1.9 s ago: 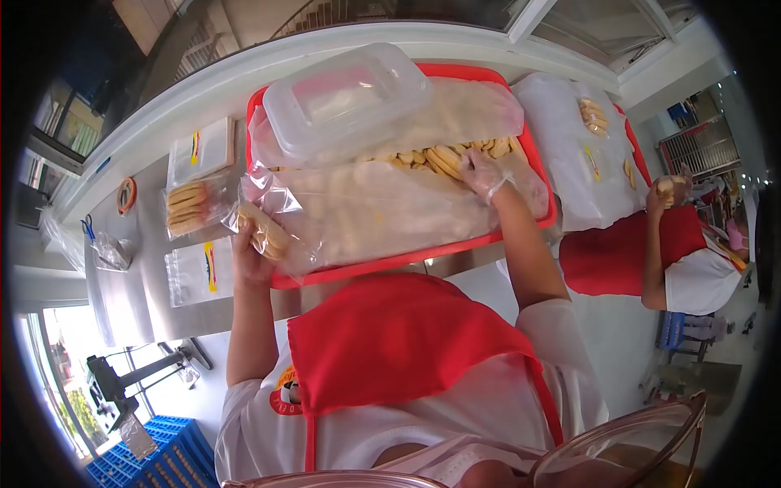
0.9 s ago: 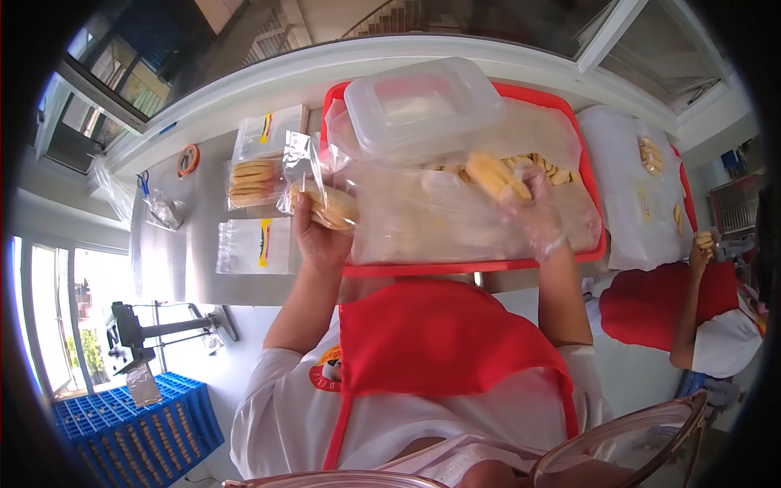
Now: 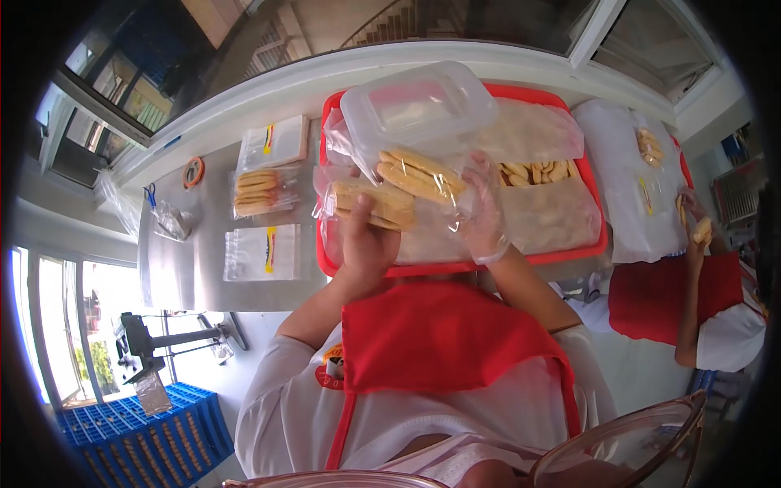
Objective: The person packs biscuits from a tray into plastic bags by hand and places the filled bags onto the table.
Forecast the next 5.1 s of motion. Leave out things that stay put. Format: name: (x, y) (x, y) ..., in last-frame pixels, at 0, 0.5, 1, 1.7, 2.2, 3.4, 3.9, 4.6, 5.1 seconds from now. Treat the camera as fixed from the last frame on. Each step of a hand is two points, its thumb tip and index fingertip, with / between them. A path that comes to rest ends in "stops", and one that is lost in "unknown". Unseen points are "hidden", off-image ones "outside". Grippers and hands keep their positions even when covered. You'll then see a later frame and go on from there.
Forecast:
clear plastic bag of biscuits: (388, 198) (400, 187) (418, 201) (408, 201) (378, 231) (284, 243) (298, 219) stops
bunch of long biscuits: (421, 177) (429, 159) (434, 178) (397, 182) (369, 214) (280, 235) (286, 224) (295, 210) (295, 210)
clear plastic bag of biscuits: (259, 192) (259, 192) (259, 192) (259, 192) (259, 192) (259, 192) (256, 186) (228, 193) (222, 200)
left hand: (362, 195)/(365, 165) (325, 213)/(366, 162) (353, 183)/(373, 164) (385, 198)/(377, 167) (348, 222)/(364, 205) (321, 239)/(313, 219) (287, 203)/(276, 191) (242, 197)/(238, 187) (223, 213)/(217, 205)
right hand: (447, 199)/(465, 168) (438, 195)/(463, 150) (459, 203)/(472, 157) (452, 184)/(439, 165) (435, 220)/(426, 206) (495, 203)/(489, 199) (493, 206)/(488, 203) stops

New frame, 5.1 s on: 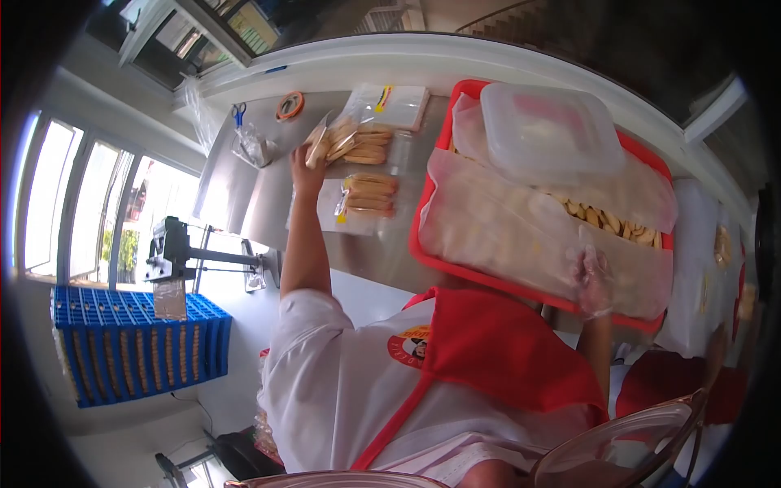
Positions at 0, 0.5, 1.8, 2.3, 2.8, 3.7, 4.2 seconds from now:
clear plastic bag: hidden (330, 207) (330, 207) (330, 206) (363, 155) (521, 219) (534, 225)
left hand: (318, 157)/(314, 147) (364, 205)/(353, 186) (335, 207)/(305, 196) (351, 208)/(337, 191) (345, 170)/(353, 169) (496, 228)/(494, 230) (497, 226)/(490, 224)
right hand: (591, 255)/(587, 250) (584, 258)/(585, 250) (580, 259)/(580, 251) (581, 258)/(581, 252) (578, 260)/(581, 246) (563, 245)/(581, 222) (554, 252)/(557, 252)

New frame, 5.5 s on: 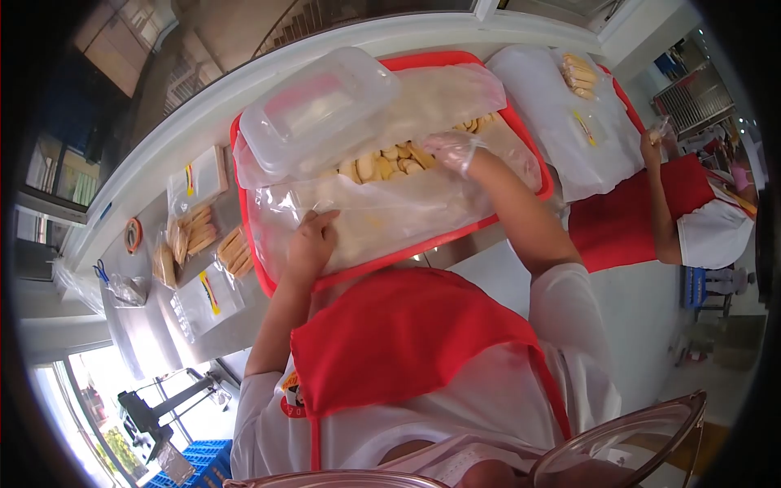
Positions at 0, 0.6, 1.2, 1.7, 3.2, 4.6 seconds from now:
bunch of long biscuits: hidden hidden (412, 168) (401, 184) (397, 224) (376, 217)
left hand: (328, 228)/(335, 214) (327, 227)/(334, 214) (325, 229)/(333, 215) (326, 225)/(331, 211) (324, 226)/(327, 212) (317, 221)/(318, 218)
right hand: (429, 160)/(422, 140) (414, 187)/(402, 150) (416, 184)/(412, 161) (413, 212)/(403, 198) (408, 223)/(397, 208) (389, 226)/(383, 200)

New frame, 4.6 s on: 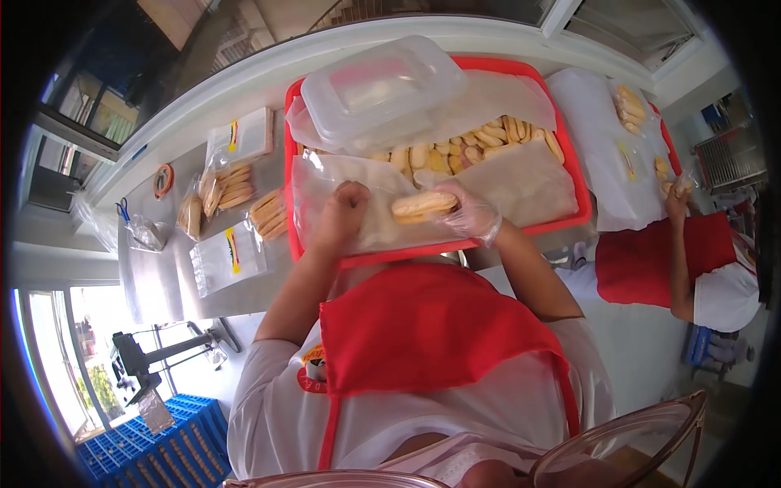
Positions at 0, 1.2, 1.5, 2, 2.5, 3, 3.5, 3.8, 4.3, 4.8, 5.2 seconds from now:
clear plastic bag: (336, 181) (384, 188) (396, 177) (372, 192) (327, 200) (349, 197) stops
bunch of long biscuits: (423, 206) (374, 196) (384, 170) (368, 196) (318, 195) (344, 194) stops
left hand: (363, 199)/(365, 196) (426, 230)/(442, 224) (427, 231)/(432, 223) (362, 189)/(365, 170) (306, 194)/(325, 173) (332, 194)/(347, 173) (335, 197)/(347, 175) (336, 197)/(346, 176) (338, 196)/(350, 176) stops
right hand: (435, 217)/(434, 191) (406, 208)/(395, 189) (415, 194)/(405, 169) (386, 229)/(384, 190) (453, 187)/(443, 171) (506, 120)/(514, 110) (506, 115)/(516, 99) (513, 126)/(524, 108) (538, 171)/(538, 149) (529, 170)/(528, 150) (524, 167)/(534, 155)

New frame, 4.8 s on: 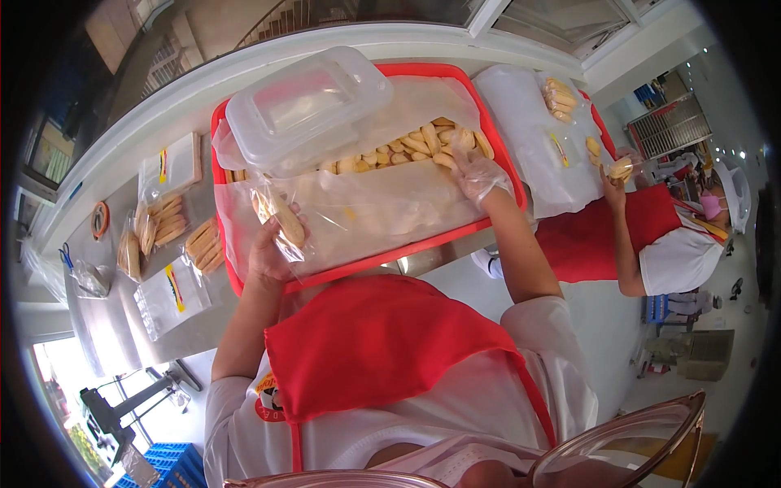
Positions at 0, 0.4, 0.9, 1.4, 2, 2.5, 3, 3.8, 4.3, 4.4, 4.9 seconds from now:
clear plastic bag: (283, 218) (281, 217) (280, 218) (270, 213) (273, 217) (274, 212) (273, 212) (273, 204) (279, 201) (278, 198) (270, 194)
bunch of long biscuits: (281, 216) (279, 215) (279, 216) (268, 212) (271, 213) (272, 210) (270, 210) (275, 209) (281, 207) (279, 205) (270, 201)
bunch of long biscuits: (451, 161) (450, 156) (455, 152) (444, 147) (440, 149) (438, 144) (444, 155) (348, 198) (348, 206) (349, 203) (351, 198)
left hand: (275, 220)/(283, 198) (274, 220)/(283, 198) (274, 220)/(281, 199) (258, 213)/(270, 198) (260, 214)/(272, 198) (261, 211)/(271, 197) (259, 211)/(271, 197) (263, 203)/(275, 183) (251, 200)/(276, 180) (248, 197)/(272, 177) (246, 195)/(258, 175)
right hand: (460, 170)/(457, 150) (454, 168)/(464, 154) (453, 155)/(468, 145) (449, 159)/(461, 145) (448, 162)/(456, 145) (442, 162)/(452, 141) (453, 175)/(461, 152) (362, 231)/(368, 198) (367, 232)/(365, 213) (363, 232)/(355, 215) (369, 227)/(365, 211)

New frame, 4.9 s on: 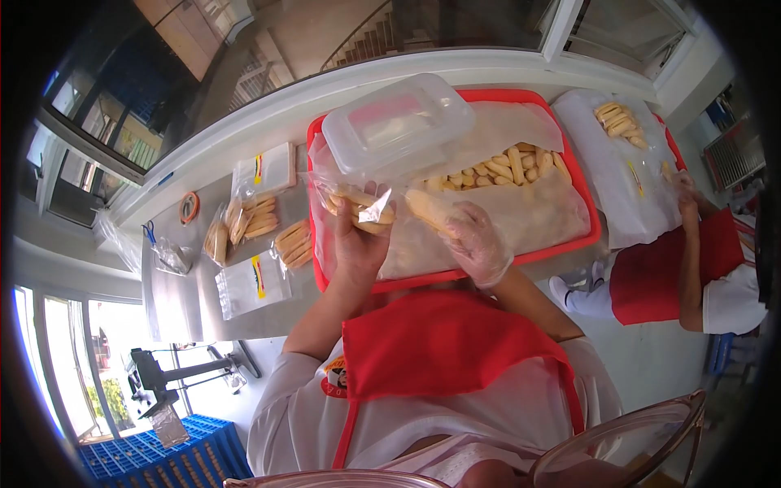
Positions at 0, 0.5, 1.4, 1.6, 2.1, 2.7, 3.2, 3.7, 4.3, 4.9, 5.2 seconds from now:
clear plastic bag: (361, 203) (376, 204) (389, 202) (411, 211) (409, 213) (395, 223) (380, 255) (292, 238) (278, 219) (277, 226) (277, 226)
bunch of long biscuits: (361, 209) (371, 210) (383, 213) (402, 224) (402, 228) (402, 238) (388, 267) (294, 246) (288, 241) (281, 234) (281, 234)
bunch of long biscuits: (433, 212) (426, 208) (418, 186) (430, 193) (420, 192) (388, 209) (370, 240) (290, 230) (260, 218) (271, 217) (271, 217)
left hand: (340, 201)/(352, 185) (362, 206)/(373, 188) (348, 226)/(366, 192) (355, 219)/(364, 191) (349, 199)/(374, 185) (390, 222)/(376, 195) (345, 245)/(353, 226) (271, 230)/(257, 221) (290, 216)/(277, 205) (285, 276)/(280, 273) (268, 281)/(266, 279)
right hand: (448, 240)/(445, 224) (440, 247)/(449, 205) (426, 213)/(435, 176) (446, 217)/(449, 178) (443, 213)/(442, 174) (435, 213)/(427, 198) (412, 239)/(410, 231) (453, 219)/(454, 215) (450, 229)/(448, 219) (473, 219)/(474, 205) (529, 169)/(532, 162)

